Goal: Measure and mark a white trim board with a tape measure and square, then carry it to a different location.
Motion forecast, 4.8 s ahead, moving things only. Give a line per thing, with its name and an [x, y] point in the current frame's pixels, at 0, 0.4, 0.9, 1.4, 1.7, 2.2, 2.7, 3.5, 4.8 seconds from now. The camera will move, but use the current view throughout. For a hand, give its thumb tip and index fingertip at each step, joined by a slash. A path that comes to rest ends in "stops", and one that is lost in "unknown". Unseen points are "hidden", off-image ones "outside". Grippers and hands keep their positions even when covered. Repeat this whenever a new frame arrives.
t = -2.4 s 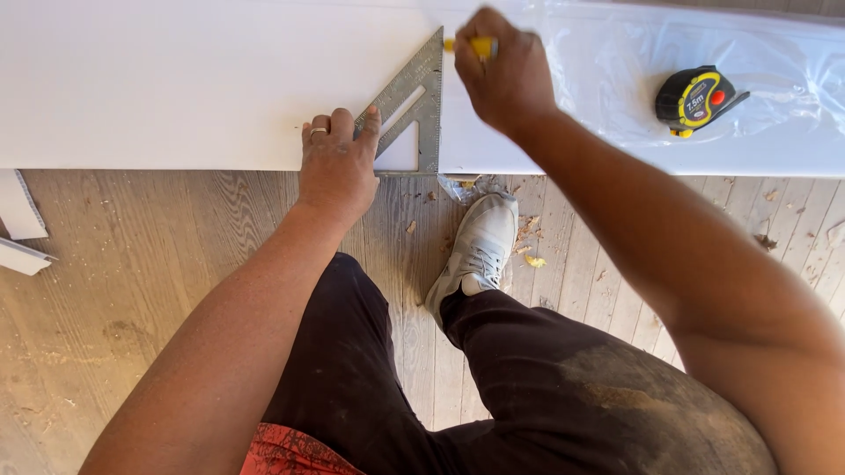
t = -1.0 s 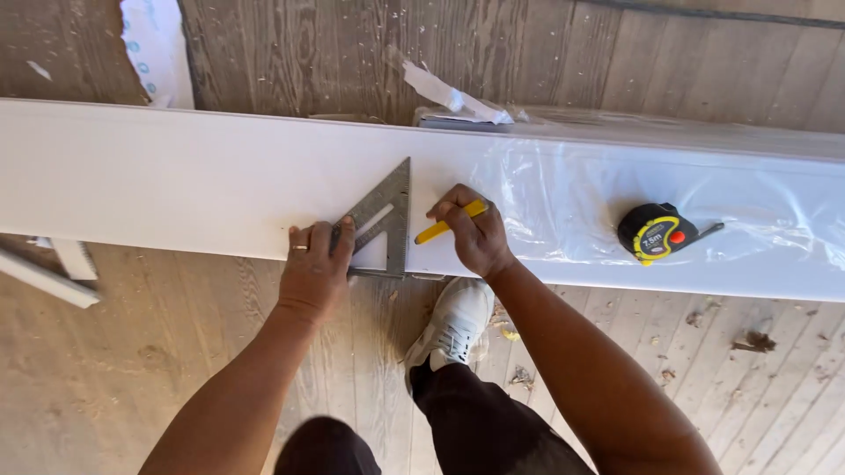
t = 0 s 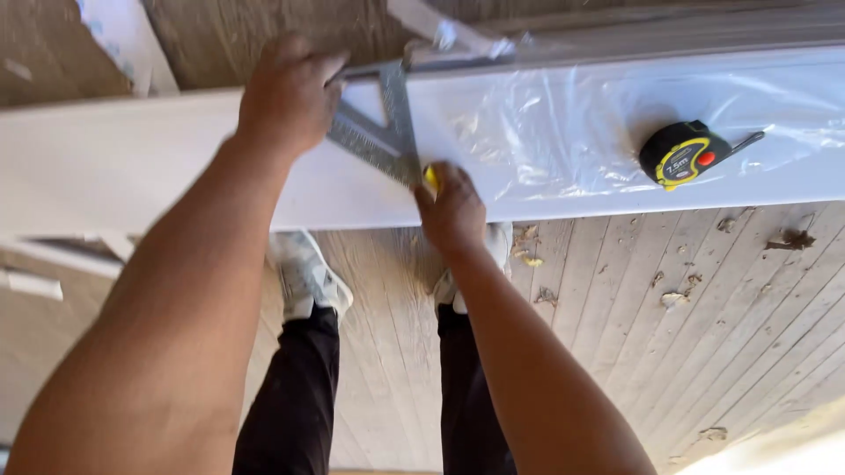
metal triangular speed square: [376, 121] [378, 130] [378, 128] [382, 127] [384, 127] [385, 126] [384, 128] [490, 226] [523, 271]
yellow carpenter pencil: [432, 178] [432, 184] [445, 176] [427, 118] [422, 112] [422, 145] [419, 135] [565, 226] hidden
black and yellow tape measure: [683, 154] [683, 154] [683, 154] [683, 154] [683, 154] [683, 154] [683, 154] [683, 154] [568, 262]
left hand: [335, 82]/[341, 53] [338, 89]/[347, 72] [341, 89]/[350, 71] [346, 90]/[352, 74] [346, 91]/[353, 71] [341, 91]/[354, 68] [343, 94]/[354, 72] [444, 207]/[452, 197] [337, 439]/[327, 409]
right hand: [419, 188]/[433, 174] [423, 183]/[430, 188] [447, 157]/[435, 165] [417, 116]/[420, 101] [413, 112]/[415, 95] [417, 144]/[414, 134] [414, 136]/[411, 124] [520, 218]/[534, 213] [547, 259]/[569, 271]

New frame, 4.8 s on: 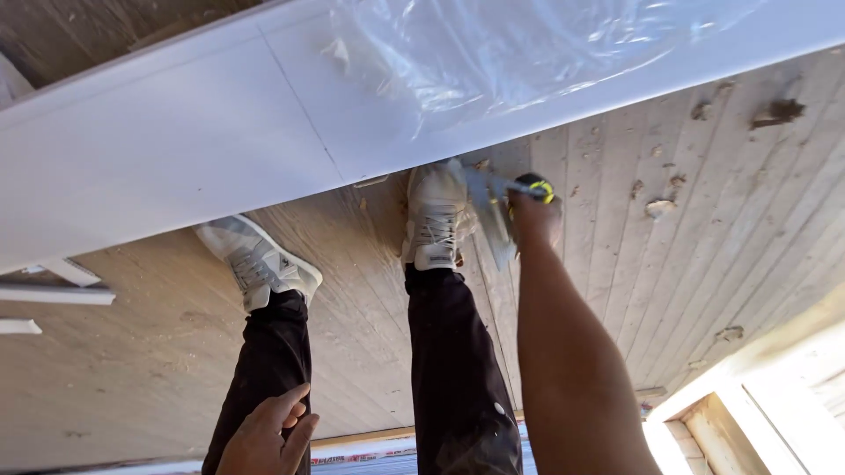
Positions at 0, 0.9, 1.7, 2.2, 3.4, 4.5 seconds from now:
long white trim board: [301, 103] [301, 103] [301, 103] [301, 103] [237, 165] outside
metal triangular speed square: [491, 211] [483, 183] [491, 167] [471, 184] stops
black and yellow tape measure: [533, 191] [519, 185] stops
left hand: [314, 421]/[304, 392] [314, 417]/[305, 391] [313, 418]/[311, 388] [320, 414]/[319, 386] [289, 388]/[294, 362] outside
right hand: [513, 193]/[541, 201] [485, 207]/[489, 212] [492, 217]/[492, 203] [415, 170]/[432, 172] [276, 153]/[297, 103] outside

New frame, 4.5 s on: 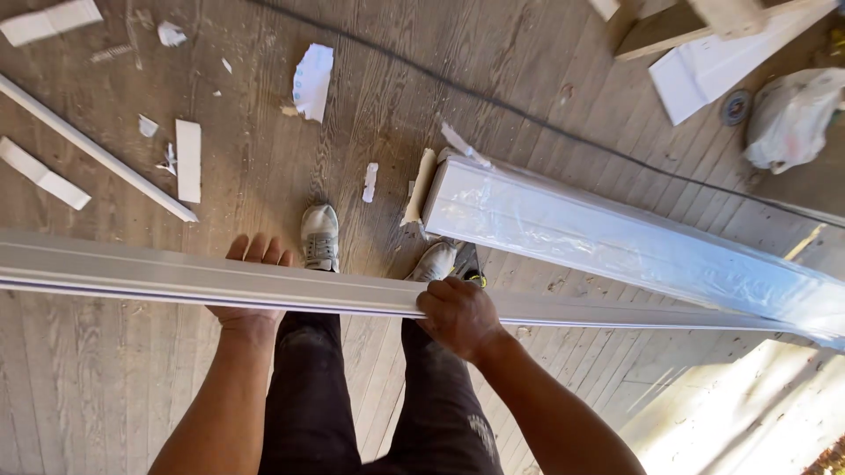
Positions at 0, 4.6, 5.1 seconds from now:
long white trim board: [389, 297] [589, 357] [585, 329]
left hand: [206, 264]/[237, 244] outside/[191, 405] unknown
right hand: [411, 309]/[428, 306] [647, 380]/[618, 354] [658, 387]/[630, 371]

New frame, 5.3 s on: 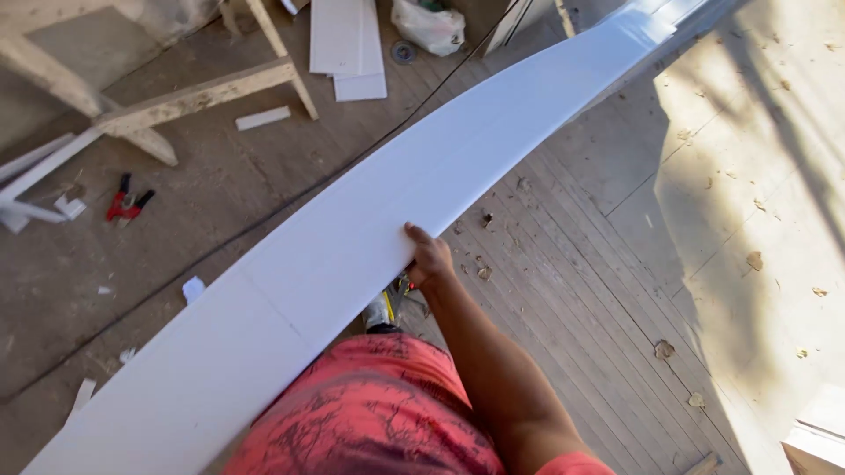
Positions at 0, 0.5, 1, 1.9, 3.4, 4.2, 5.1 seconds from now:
long white trim board: [330, 257] [319, 291] [378, 321] [599, 160] outside outside outside
right hand: [409, 224]/[415, 231] [424, 256]/[431, 257] [418, 338]/[421, 336] [648, 261]/[619, 265] outside outside outside

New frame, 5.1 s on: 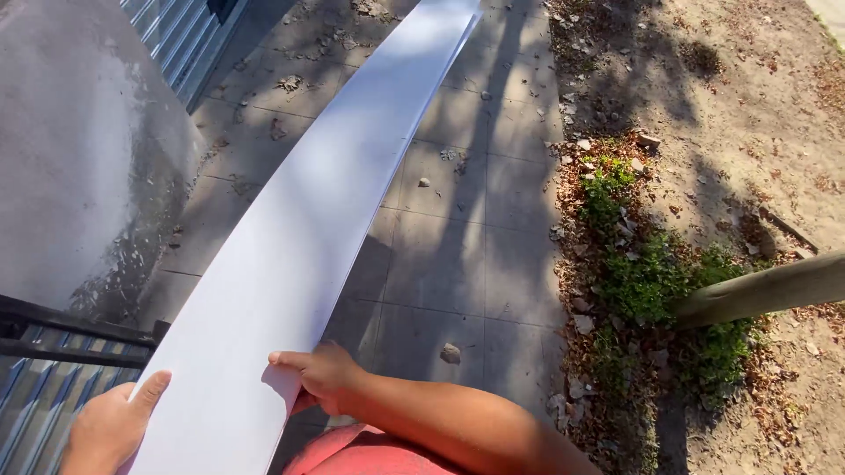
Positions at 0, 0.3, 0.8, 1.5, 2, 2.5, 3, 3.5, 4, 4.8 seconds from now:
long white trim board: [304, 231] [372, 147] [450, 25] outside outside outside outside outside outside outside
left hand: [161, 373]/[142, 427] [267, 255]/[250, 292] [376, 117]/[365, 145] outside outside outside outside outside outside outside
right hand: [275, 358]/[279, 367] [373, 226]/[370, 240] [464, 73]/[460, 93] outside outside outside outside outside outside outside

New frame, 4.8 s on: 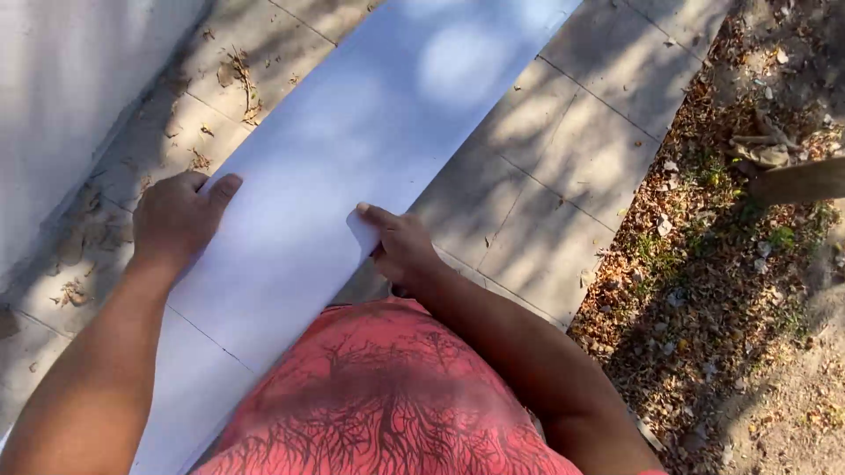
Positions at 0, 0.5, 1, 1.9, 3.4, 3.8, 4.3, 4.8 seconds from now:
long white trim board: [323, 185] outside outside outside outside outside outside outside
left hand: [237, 185]/[216, 208] outside outside outside outside outside outside outside
right hand: [358, 223]/[365, 223] outside outside outside outside outside outside outside

